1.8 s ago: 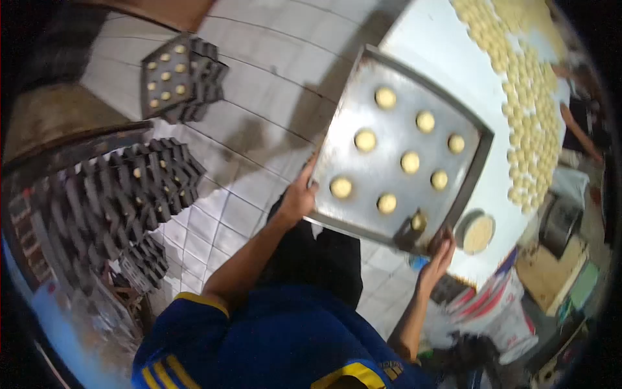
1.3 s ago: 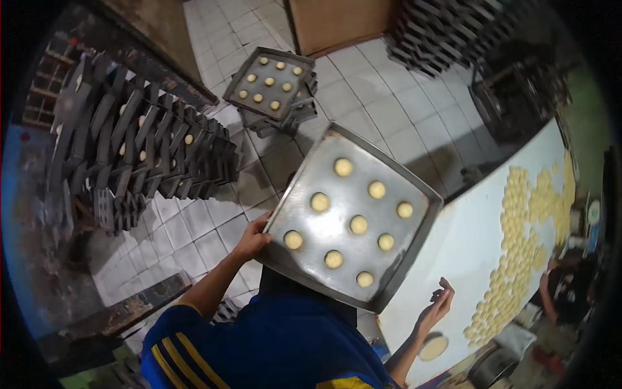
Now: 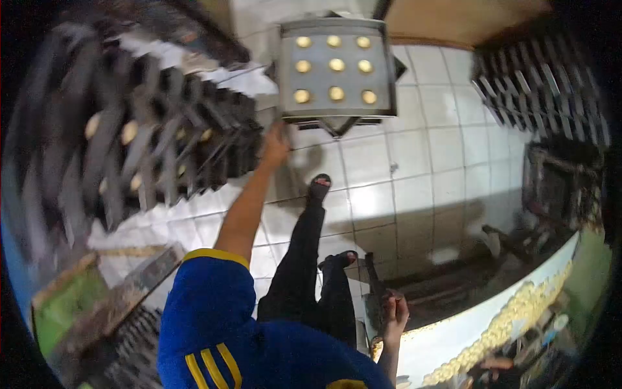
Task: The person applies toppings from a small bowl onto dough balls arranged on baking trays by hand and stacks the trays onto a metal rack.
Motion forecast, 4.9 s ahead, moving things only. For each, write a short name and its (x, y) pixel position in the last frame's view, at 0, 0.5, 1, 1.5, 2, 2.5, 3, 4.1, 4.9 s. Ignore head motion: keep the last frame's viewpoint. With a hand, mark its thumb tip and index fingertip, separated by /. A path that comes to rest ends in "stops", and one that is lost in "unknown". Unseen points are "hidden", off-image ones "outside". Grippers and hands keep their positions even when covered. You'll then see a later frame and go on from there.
square metal baking tray with nine dough balls: (17, 162) (17, 162) hidden hidden hidden hidden (427, 361) (405, 325) (413, 355)
left hand: (288, 143)/(277, 125) (138, 311)/(130, 293) (21, 259)/(28, 240) (21, 265)/(22, 248) (27, 287)/(26, 278) (114, 342)/(112, 340) (341, 379)/(336, 377) (379, 345)/(394, 330) (374, 384)/(375, 384)
right hand: (393, 301)/(386, 296) (417, 340)/(419, 331) (344, 357)/(345, 345) (281, 355)/(286, 343) (277, 372)/(280, 359) outside outside outside/(400, 388) outside

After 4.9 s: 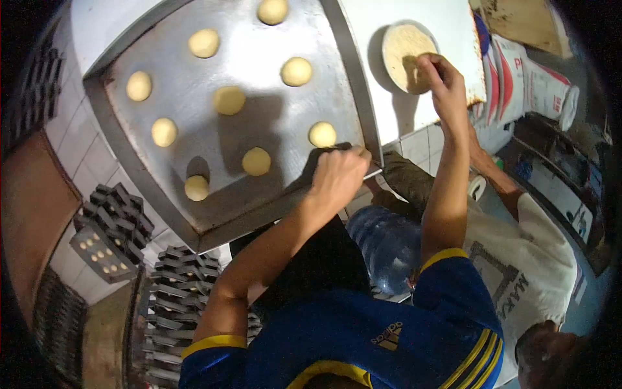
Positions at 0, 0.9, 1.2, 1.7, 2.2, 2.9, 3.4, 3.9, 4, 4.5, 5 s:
left hand: (357, 164)/(360, 159) (177, 241)/(177, 231) (144, 207)/(147, 183) (144, 204)/(150, 183) (156, 197)/(165, 182) (162, 193)/(165, 186) (165, 192)/(166, 187) (167, 190)/(167, 188) (167, 190)/(167, 188) (169, 195)/(167, 185) (157, 193)/(165, 186)
right hand: (422, 60)/(418, 59) (272, 25)/(274, 7) (415, 20)/(417, 17) (416, 41)/(419, 41) (306, 69)/(307, 62) (402, 46)/(407, 45) (413, 53)/(418, 50) (330, 142)/(332, 132) (327, 146)/(330, 133) (413, 69)/(421, 63) (419, 56)/(420, 55)

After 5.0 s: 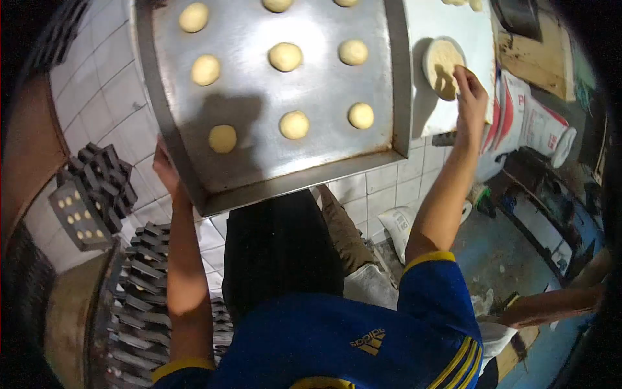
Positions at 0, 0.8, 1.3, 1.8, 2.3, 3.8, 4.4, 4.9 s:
left hand: (169, 140)/(177, 137) (158, 137)/(173, 138) stops
right hand: (455, 68)/(453, 68) (346, 61)/(348, 44) (446, 60)/(454, 62) (314, 5)/(315, 4) (288, 7)/outside (198, 96)/(189, 79) (448, 72)/(455, 72) (424, 88)/(423, 81)

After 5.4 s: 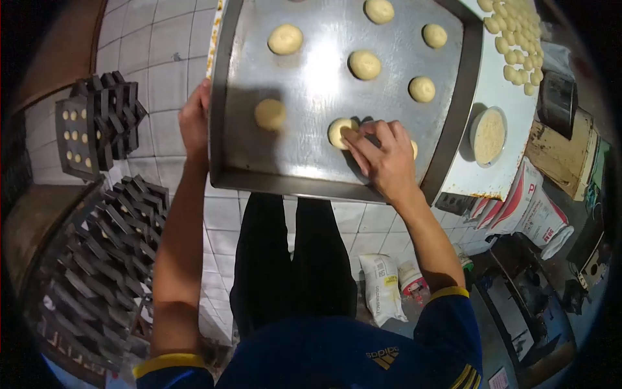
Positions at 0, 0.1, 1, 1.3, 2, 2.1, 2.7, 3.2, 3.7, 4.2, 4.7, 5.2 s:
square metal baking tray with nine dough balls: (359, 66) (358, 65) (363, 62) (370, 62) (370, 61) (369, 62) (366, 66) (366, 66) (358, 65) (349, 69) (116, 162) (57, 158)
left hand: (203, 83)/(217, 92) (201, 86)/(216, 89) (203, 82)/(209, 88) (205, 85)/(210, 92) (207, 84)/(210, 94) (207, 82)/(211, 94) (205, 81)/(208, 98) (204, 82)/(208, 101) (205, 87)/(209, 87) (221, 146)/(205, 119) (135, 266)/(125, 251) (72, 197)/(73, 201)
right hand: (350, 149)/(347, 132) (350, 157)/(345, 132) (500, 134)/(497, 128) (292, 124)/(286, 114) (479, 105)/(487, 92) (497, 128)/(504, 124) (499, 110)/(496, 108) outside (434, 62)/(450, 24) (429, 188)/(436, 169) (158, 188)/(178, 121) (19, 156)/(38, 120)

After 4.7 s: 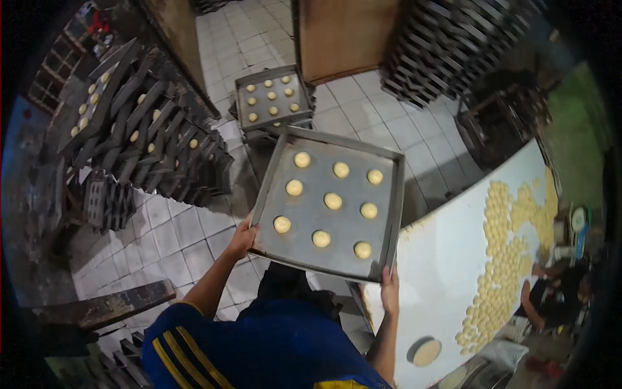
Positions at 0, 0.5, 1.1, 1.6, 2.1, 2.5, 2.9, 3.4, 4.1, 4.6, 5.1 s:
square metal baking tray with nine dough balls: (331, 202) (265, 88) (268, 91) stops
square metal baking tray with nine dough balls: (95, 99) (95, 99) (95, 99) (95, 99) (99, 98) (184, 92) (420, 253) (397, 279) (409, 290) stops
left hand: (261, 227)/(262, 212) (247, 120)/(238, 116) (265, 115)/(253, 114) (90, 152)/(97, 152) (92, 134)/(96, 131) (158, 221)/(147, 219) (315, 241)/(312, 244) (343, 260)/(340, 255) (352, 270)/(351, 264) (365, 243)/(360, 246) (361, 241)/(360, 240)
right hand: (390, 267)/(394, 257) (351, 126)/(357, 132) (353, 149)/(358, 160) (334, 127)/(332, 136) (355, 124)/(349, 128) (438, 221)/(429, 203) (438, 329)/(442, 318) (423, 357)/(426, 355) (435, 345)/(433, 345) (420, 317)/(426, 315) (431, 351)/(431, 354)

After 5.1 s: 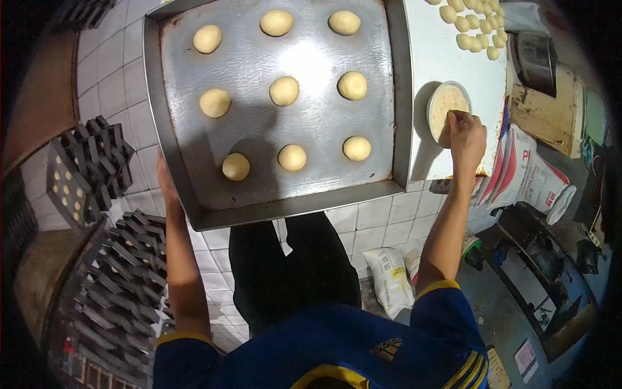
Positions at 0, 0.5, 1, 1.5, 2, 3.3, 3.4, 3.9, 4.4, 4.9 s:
right hand: (453, 114)/(459, 114) (452, 112)/(456, 110) (350, 19)/(351, 14) (453, 75)/(462, 72) (451, 109)/(452, 110) (449, 113)/(454, 113) (433, 116)/(434, 116) (298, 169)/(290, 159) (450, 109)/(454, 104) (399, 99)/(400, 93)

